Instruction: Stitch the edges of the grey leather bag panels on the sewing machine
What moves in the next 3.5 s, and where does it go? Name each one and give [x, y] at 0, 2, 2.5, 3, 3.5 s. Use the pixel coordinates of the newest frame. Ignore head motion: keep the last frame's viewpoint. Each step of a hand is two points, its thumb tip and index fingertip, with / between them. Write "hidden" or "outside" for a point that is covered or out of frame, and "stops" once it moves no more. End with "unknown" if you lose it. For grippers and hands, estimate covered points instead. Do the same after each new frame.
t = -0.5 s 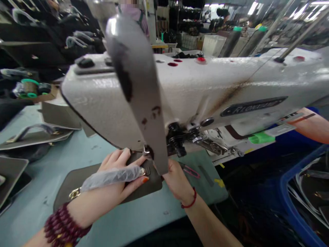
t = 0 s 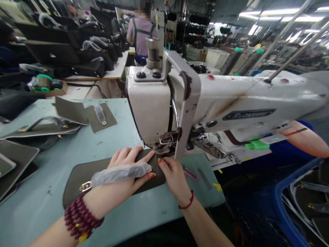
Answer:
narrow grey leather panel with wrapped handle: [114, 178] [129, 164] [117, 164] stops
left hand: [151, 170]/[153, 153] [146, 176]/[149, 175] [154, 156]/[151, 167] [154, 151]/[149, 164] [153, 149]/[149, 162]
right hand: [159, 159]/[158, 170] [158, 151]/[152, 162] [159, 174]/[151, 190] [151, 184]/[144, 203] [151, 191]/[142, 211]

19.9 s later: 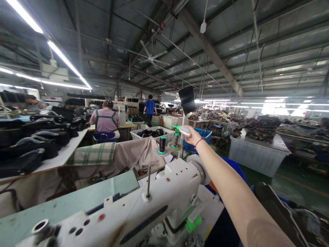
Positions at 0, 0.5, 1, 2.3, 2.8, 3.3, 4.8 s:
oil bottle with green nozzle: [185, 130] [221, 169] outside outside outside outside outside
right hand: [187, 128]/[186, 130] [233, 169]/[218, 168] outside outside outside outside outside

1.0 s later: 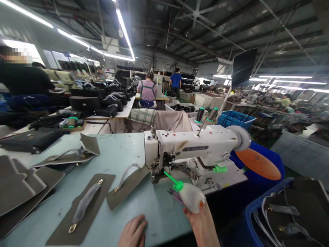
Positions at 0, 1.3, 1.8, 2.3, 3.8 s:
oil bottle with green nozzle: [191, 196] [184, 180] stops
right hand: [201, 199]/[195, 193] [184, 184]/[195, 173] stops

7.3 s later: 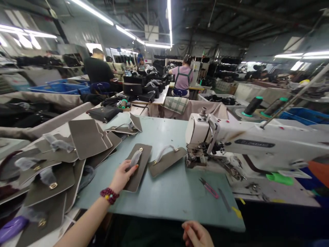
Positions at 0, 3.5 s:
wide grey leather panel with wrapped handle: [135, 166] [192, 240]

